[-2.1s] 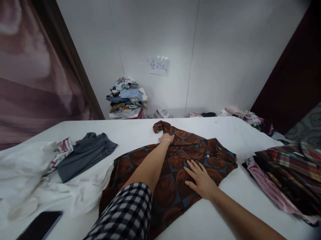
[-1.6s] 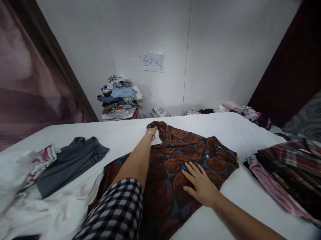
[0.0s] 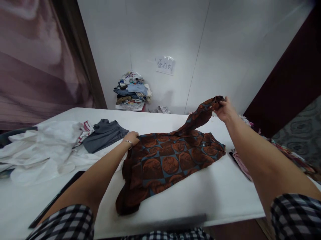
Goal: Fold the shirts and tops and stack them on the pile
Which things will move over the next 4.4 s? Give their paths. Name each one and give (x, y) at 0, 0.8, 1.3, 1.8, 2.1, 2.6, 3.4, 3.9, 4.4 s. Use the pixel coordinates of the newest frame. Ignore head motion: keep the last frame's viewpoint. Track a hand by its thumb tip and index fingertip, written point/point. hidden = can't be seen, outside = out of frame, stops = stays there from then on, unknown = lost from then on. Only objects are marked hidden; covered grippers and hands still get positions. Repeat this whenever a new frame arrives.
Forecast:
left hand: (138, 140)/(138, 139) (145, 167)/(148, 168) (150, 151)/(154, 155) (157, 158)/(156, 154) (159, 156)/(157, 152) (148, 156)/(146, 153) (148, 153)/(145, 146) (144, 155)/(141, 155) (148, 154)/(146, 155)

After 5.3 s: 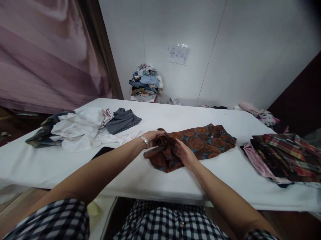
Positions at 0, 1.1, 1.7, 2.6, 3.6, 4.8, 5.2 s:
brown and blue patterned shirt: (191, 145) (201, 139) (200, 142) (189, 144) (175, 151) (191, 147) (189, 147)
left hand: (170, 128)/(171, 134) (196, 159)/(200, 156) (172, 138)/(170, 134) (163, 140)/(155, 135) (145, 143)/(138, 139) (171, 136)/(168, 132) unknown
right hand: (180, 142)/(174, 139) (200, 138)/(199, 135) (191, 146)/(188, 138) (191, 140)/(190, 138) (155, 158)/(158, 146) (200, 143)/(200, 139) (195, 147)/(194, 135)

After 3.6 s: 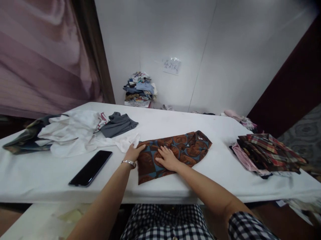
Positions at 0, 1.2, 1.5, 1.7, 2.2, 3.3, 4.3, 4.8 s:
brown and blue patterned shirt: (175, 152) (188, 148) (187, 148) (185, 149) (185, 150) (184, 149) (189, 137) (184, 158)
left hand: (145, 145)/(137, 142) (170, 138)/(166, 135) unknown
right hand: (156, 159)/(157, 148) (197, 144)/(196, 140) (192, 147)/(191, 137) (191, 147)/(191, 135) (204, 150)/(205, 146) (197, 150)/(204, 145) (203, 150)/(210, 136) (204, 166)/(207, 152)

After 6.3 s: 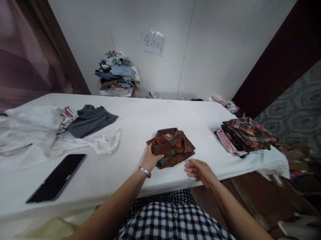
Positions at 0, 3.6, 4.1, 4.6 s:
dark grey top: (91, 120) (91, 120) (92, 120) (167, 127)
left hand: (163, 153)/(155, 142) (103, 124)/(101, 123) (84, 128)/(75, 127) (161, 132)/(160, 128)

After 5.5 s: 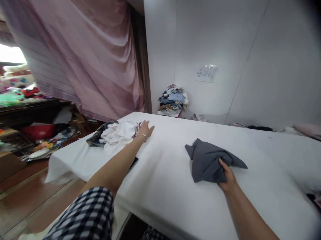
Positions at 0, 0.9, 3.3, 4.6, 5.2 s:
dark grey top: (211, 161) (188, 155) (189, 154) (193, 155) (193, 160)
left hand: (153, 127)/(150, 123) (171, 146)/(180, 146) (160, 146)/(168, 139) unknown
right hand: (216, 161)/(214, 159) (205, 168)/(206, 156) (220, 147)/(219, 148) (268, 195)/(266, 195) (251, 206)/(241, 198)

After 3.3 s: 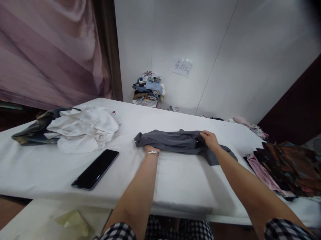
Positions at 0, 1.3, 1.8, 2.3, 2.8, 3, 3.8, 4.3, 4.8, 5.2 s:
dark grey top: (176, 141) (178, 142) (180, 145) (185, 115) (187, 125) (178, 141) (175, 149) (178, 153) (179, 140) (176, 140)
right hand: (201, 132)/(200, 133) (230, 161)/(228, 162) (220, 171)/(214, 168) (234, 104)/(234, 100) (240, 130)/(236, 128) (235, 158)/(229, 154) (243, 168)/(234, 165) (214, 159)/(220, 162) (216, 138)/(214, 141) (213, 154)/(213, 145)

